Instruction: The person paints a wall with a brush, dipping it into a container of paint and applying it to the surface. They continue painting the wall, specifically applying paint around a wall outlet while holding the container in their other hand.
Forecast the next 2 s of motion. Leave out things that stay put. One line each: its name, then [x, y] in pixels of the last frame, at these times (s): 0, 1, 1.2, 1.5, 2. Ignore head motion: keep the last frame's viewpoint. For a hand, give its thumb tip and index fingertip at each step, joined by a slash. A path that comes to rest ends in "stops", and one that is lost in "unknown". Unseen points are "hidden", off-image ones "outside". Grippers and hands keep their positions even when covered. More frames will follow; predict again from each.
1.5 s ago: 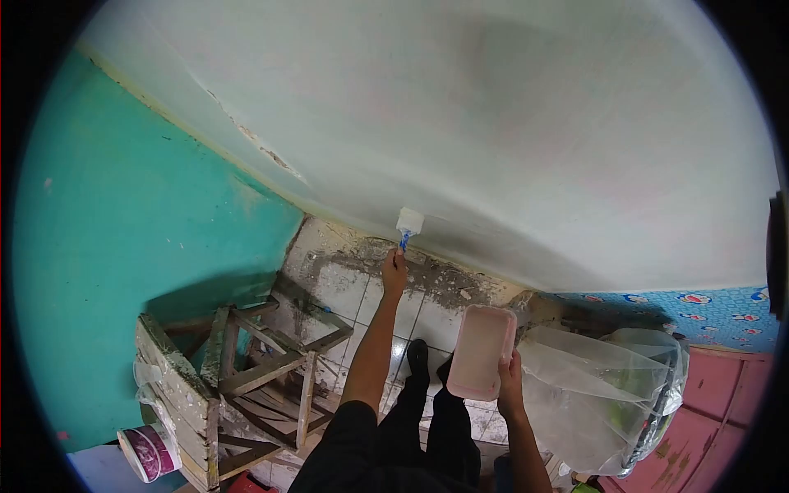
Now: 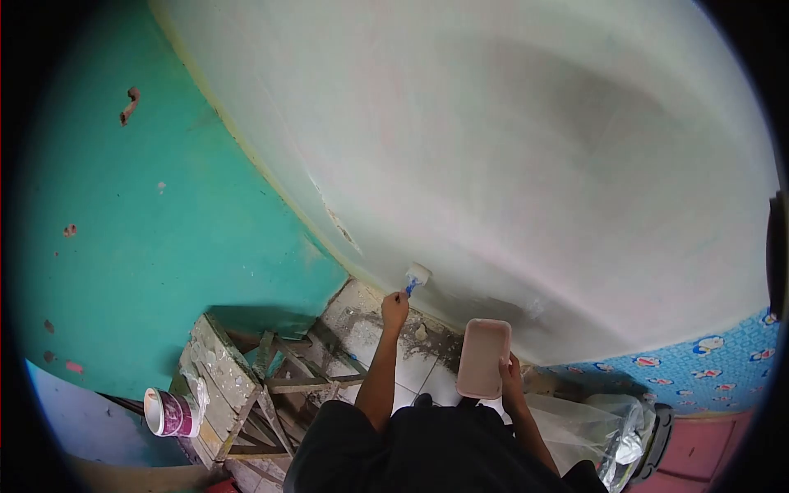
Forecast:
paint brush with blue handle: [414, 281] [422, 276] [439, 254] [474, 155] [464, 285]
pink rectangular paint container: [485, 359] [499, 352] [500, 353] stops
left hand: [404, 289]/[404, 296] [410, 291]/[409, 299] [425, 265]/[423, 265] [442, 195]/[442, 185] [447, 297]/[446, 296]
right hand: [502, 360]/[504, 352] [517, 349]/[517, 339] [517, 350]/[518, 340] [517, 353]/[516, 342] [523, 355]/[522, 344]

